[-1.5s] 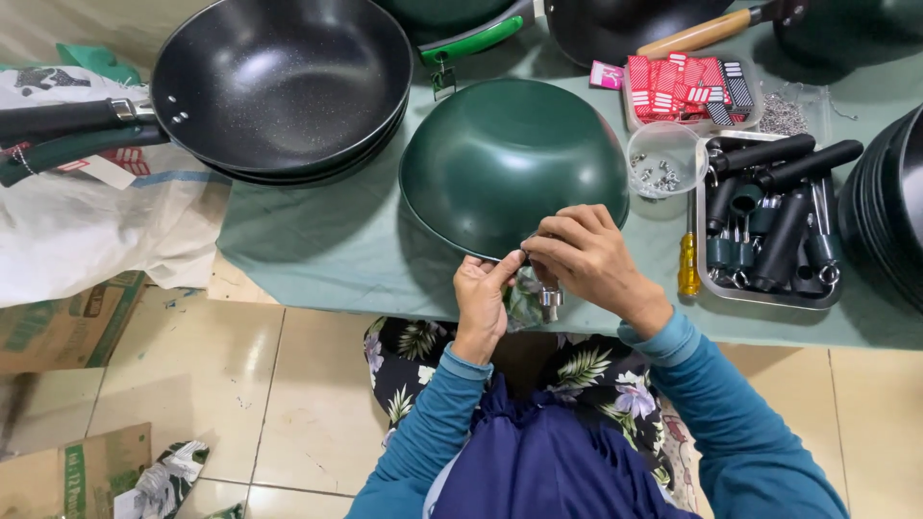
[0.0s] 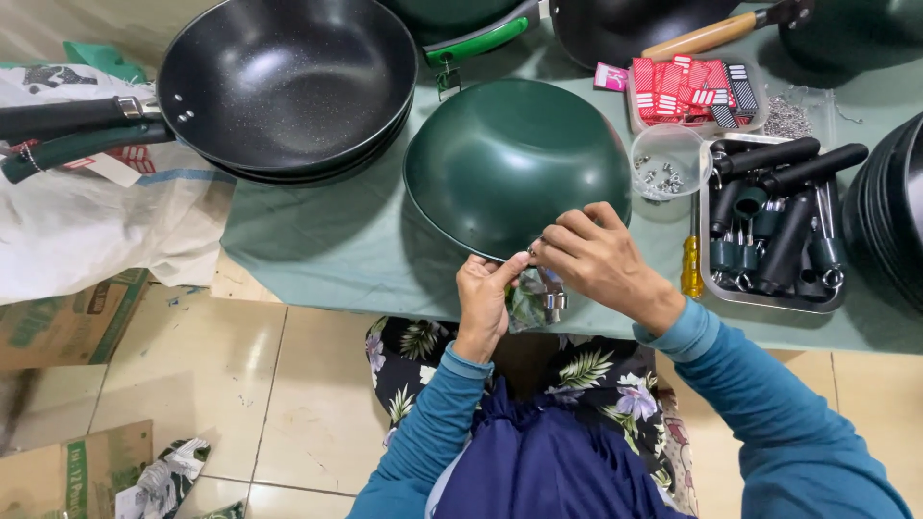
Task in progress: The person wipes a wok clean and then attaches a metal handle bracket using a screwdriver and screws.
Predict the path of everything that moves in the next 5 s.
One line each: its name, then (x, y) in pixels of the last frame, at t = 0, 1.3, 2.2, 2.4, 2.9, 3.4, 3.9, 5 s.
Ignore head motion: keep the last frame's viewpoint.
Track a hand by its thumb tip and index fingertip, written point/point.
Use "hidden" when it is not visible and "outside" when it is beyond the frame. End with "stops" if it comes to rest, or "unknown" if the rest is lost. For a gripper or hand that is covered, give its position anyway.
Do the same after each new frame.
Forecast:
green wok with black speckled interior and metal bracket: (516, 167) (517, 171) (516, 170) (514, 169) (516, 172) (519, 175) (519, 175) (507, 192)
left hand: (526, 255)/(509, 252) (523, 253)/(506, 250) (520, 253)/(502, 251) (520, 253)/(501, 251) (520, 256)/(502, 251) (520, 256)/(504, 253) (523, 258)/(504, 255) (492, 283)/(474, 272)
right hand: (533, 240)/(541, 248) (534, 244)/(526, 246) (572, 249)/(539, 251) (573, 244)/(540, 251) (553, 248)/(533, 251) (527, 246)/(531, 249) (530, 249)/(538, 253) (518, 304)/(536, 293)

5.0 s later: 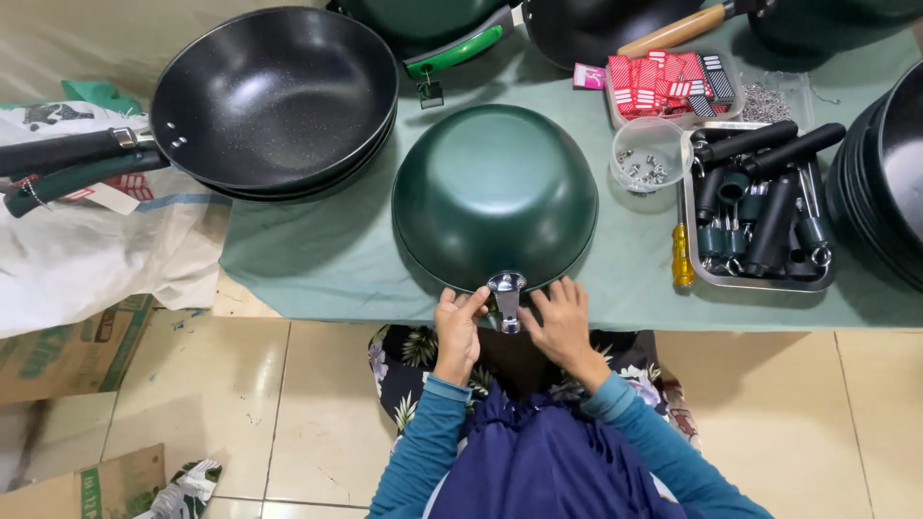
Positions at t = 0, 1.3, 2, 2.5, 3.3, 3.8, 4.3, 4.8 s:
green wok with black speckled interior and metal bracket: (495, 198) (498, 203) (519, 257) (536, 257) (515, 220) (516, 252) (522, 242) (521, 231)
yellow-handled screwdriver: (681, 241) (681, 241) (681, 241) (681, 241) (681, 241) (681, 241) (681, 241) (710, 252)
green patterned cloth: hidden (650, 250) (691, 238) stops
left hand: (487, 288)/(468, 279) (484, 290)/(469, 281) (396, 330)/(403, 329) (383, 315)/(392, 292) (385, 230)/(401, 220) (389, 243)/(410, 227) (395, 252)/(416, 229) (451, 224)/(475, 214)
right hand: (514, 307)/(531, 294) (626, 264)/(634, 241) (643, 233)/(647, 208) (633, 181)/(646, 176) (540, 98)/(567, 96) (524, 138)/(547, 132) (514, 126)/(525, 120) (605, 145)/(598, 137)

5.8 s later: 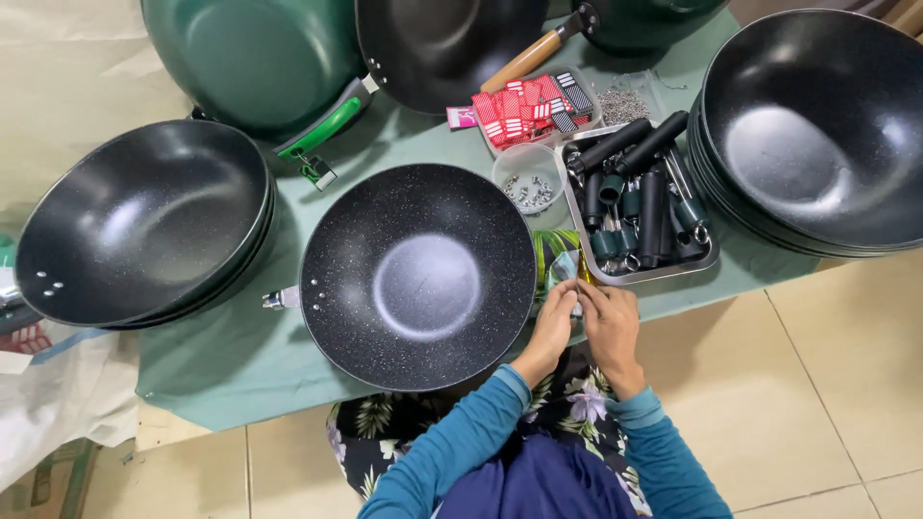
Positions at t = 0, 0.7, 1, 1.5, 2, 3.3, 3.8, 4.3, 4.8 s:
yellow-handled screwdriver: (584, 271) (653, 376) (606, 355) (412, 288) (365, 253) (349, 269) stops
green patterned cloth: (557, 262) (552, 259) (543, 248) stops
left hand: (574, 292)/(576, 281) (582, 300)/(582, 280) (527, 291)/(543, 271) (253, 344)/(245, 330) (293, 295)/(312, 293) (319, 310)/(309, 302) stops
right hand: (579, 294)/(578, 278) (701, 401)/(677, 388) (657, 359)/(636, 355) (460, 286)/(453, 268) (403, 242)/(400, 228) (390, 250)/(385, 236) (385, 258)/(379, 243) (398, 258)/(378, 236) (400, 246)/(393, 237)

